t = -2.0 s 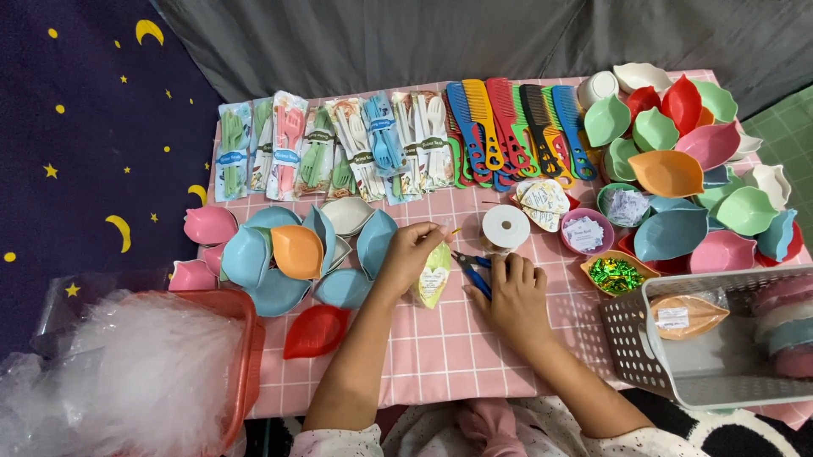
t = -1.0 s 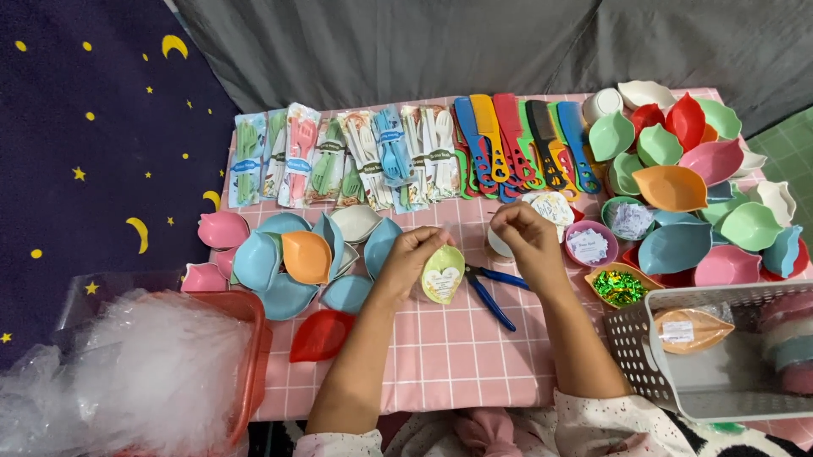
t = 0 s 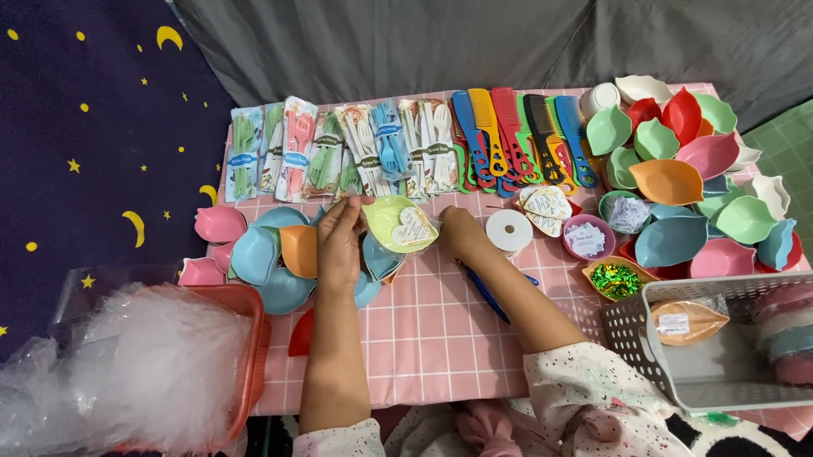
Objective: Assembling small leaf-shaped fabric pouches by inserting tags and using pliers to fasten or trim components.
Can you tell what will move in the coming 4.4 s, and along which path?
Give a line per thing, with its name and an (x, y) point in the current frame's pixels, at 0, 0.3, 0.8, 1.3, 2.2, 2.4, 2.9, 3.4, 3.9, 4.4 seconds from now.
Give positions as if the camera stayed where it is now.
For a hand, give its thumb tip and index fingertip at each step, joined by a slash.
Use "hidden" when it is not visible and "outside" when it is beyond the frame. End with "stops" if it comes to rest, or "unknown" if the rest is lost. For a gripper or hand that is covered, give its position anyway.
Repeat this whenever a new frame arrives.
light green leaf dish in clear bag with heart tag: (400, 225) (400, 225) (413, 220) (454, 252) (450, 243) (450, 243) (443, 242) (439, 245) (424, 230) hidden
small gold twist tie: (456, 213) (456, 207) (455, 196) (460, 194) (448, 193) (449, 189) hidden hidden hidden hidden
left hand: (355, 200)/(369, 197) (354, 198)/(371, 197) (367, 200)/(382, 199) (425, 219)/(432, 229) (427, 226)/(433, 222) (427, 226)/(430, 219) (422, 222)/(415, 210) (423, 222)/(420, 206) (421, 211)/(420, 206) (417, 213)/(407, 204)
right hand: (443, 241)/(442, 227) (441, 239)/(439, 227) (456, 215)/(452, 206) (443, 228)/(432, 211) (445, 222)/(433, 197) (442, 219)/(437, 191) (434, 221)/(437, 184) (431, 218)/(423, 208) (427, 208)/(420, 204) (424, 207)/(419, 203)

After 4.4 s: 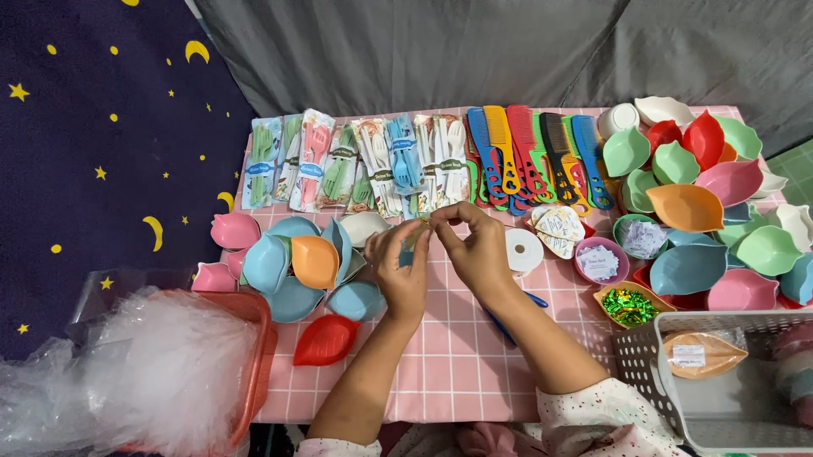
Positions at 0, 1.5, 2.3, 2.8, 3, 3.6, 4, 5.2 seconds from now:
light green leaf dish in clear bag with heart tag: hidden hidden (444, 257) (436, 236) (437, 237) (436, 243) (437, 248) (447, 257)
left hand: (428, 231)/(418, 221) (436, 231)/(433, 226) (425, 233)/(425, 225) (412, 227)/(416, 216) (409, 226)/(411, 217) (411, 224)/(413, 223) (411, 225)/(410, 216) (433, 233)/(430, 224)
right hand: (435, 226)/(430, 221) (438, 227)/(435, 222) (442, 232)/(433, 224) (434, 238)/(430, 225) (419, 235)/(426, 226) (417, 238)/(423, 235) (422, 237)/(424, 236) (436, 222)/(427, 221)

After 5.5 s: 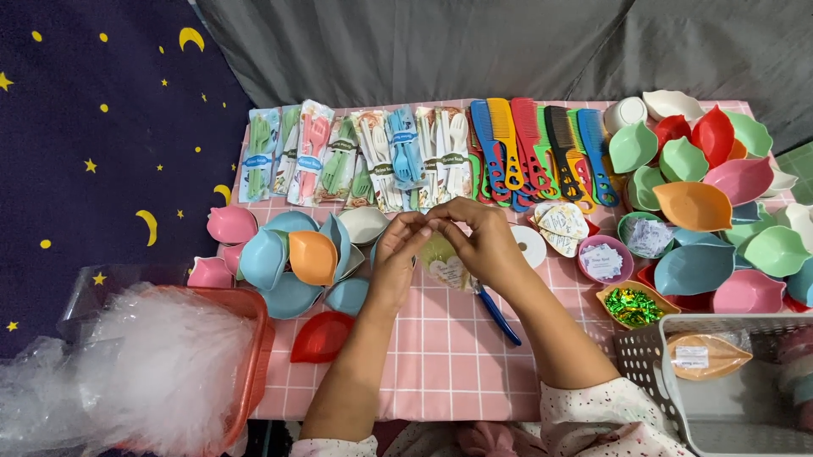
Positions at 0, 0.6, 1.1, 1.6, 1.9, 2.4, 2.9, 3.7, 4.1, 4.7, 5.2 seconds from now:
light green leaf dish in clear bag with heart tag: (445, 259) (445, 245) (440, 248) (449, 266) (448, 269) (448, 256) (444, 239) (433, 245) (435, 245) (440, 258) (455, 278)
left hand: (430, 229)/(427, 217) (431, 229)/(433, 221) (420, 230)/(424, 222) (444, 236)/(441, 226) (443, 238)/(443, 228) (431, 229)/(430, 221) (419, 229)/(418, 222) (405, 236)/(403, 233) (408, 239)/(405, 232) (417, 231)/(419, 226) (448, 241)/(450, 235)
right hand: (433, 221)/(424, 220) (434, 223)/(428, 216) (434, 236)/(427, 234) (440, 233)/(439, 227) (439, 229)/(433, 234) (443, 231)/(440, 224) (425, 243)/(431, 232) (414, 229)/(417, 237) (415, 236)/(419, 239) (433, 226)/(427, 228) (440, 231)/(442, 234)

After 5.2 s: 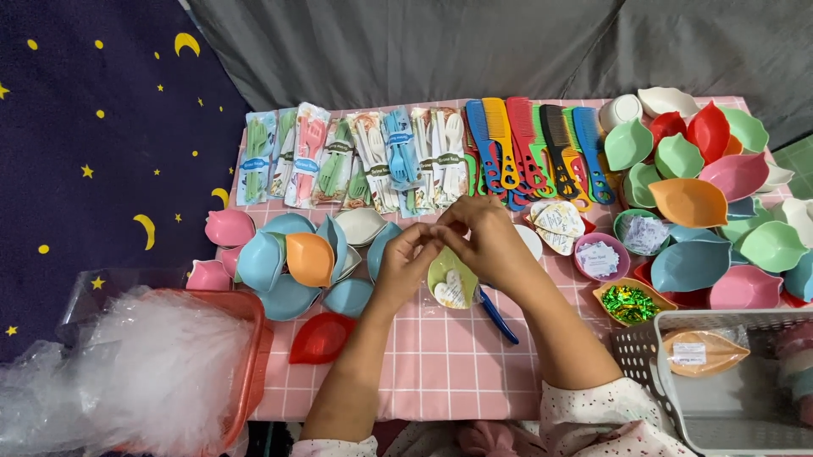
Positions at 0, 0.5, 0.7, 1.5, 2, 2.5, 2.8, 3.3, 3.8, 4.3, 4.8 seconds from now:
light green leaf dish in clear bag with heart tag: (451, 277) (453, 273) (451, 281) (452, 273) (462, 281) (473, 261) (472, 261) (472, 271) (464, 284) (467, 281) (451, 265)
left hand: (444, 241)/(445, 235) (443, 239)/(446, 233) (447, 242)/(452, 233) (448, 238)/(451, 231) (449, 236)/(449, 233) (453, 239)/(452, 239) (455, 239)/(455, 239) (446, 232)/(450, 230) (468, 254)/(461, 234) (469, 253)/(462, 239) (439, 233)/(424, 227)
right hand: (434, 230)/(436, 233) (439, 229)/(444, 234) (436, 232)/(440, 238) (456, 235)/(450, 227) (470, 236)/(470, 234) (460, 251)/(468, 247) (461, 248)/(469, 249) (458, 250)/(464, 240) (473, 237)/(469, 238) (482, 235)/(482, 243) (485, 234)/(475, 233)

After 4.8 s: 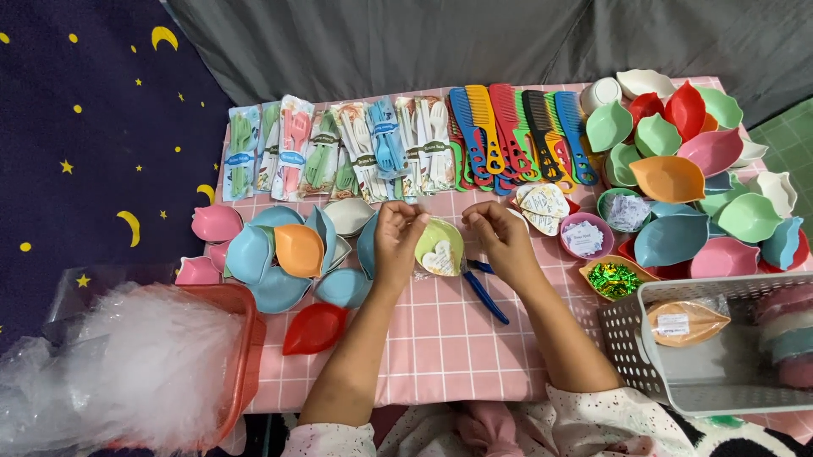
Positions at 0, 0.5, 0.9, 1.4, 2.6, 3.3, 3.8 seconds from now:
light green leaf dish in clear bag with heart tag: (440, 248) (459, 226) (464, 211) (474, 212) hidden (721, 324) (758, 336)
orange leaf dish in clear bag with label: (686, 322) (686, 322) (686, 322) (686, 322) (686, 322) (726, 315) (754, 310)
left hand: (427, 216)/(411, 211) (431, 226)/(428, 211) (480, 242)/(432, 197) (464, 238)/(451, 201) (477, 248)/(465, 219) (462, 240)/(476, 219) (458, 237)/(473, 227)
right hand: (472, 215)/(462, 214) (473, 222)/(473, 219) (479, 211)/(477, 211) (512, 199)/(499, 191) (676, 335)/(678, 325) (654, 322)/(657, 318) (781, 293)/(790, 308)

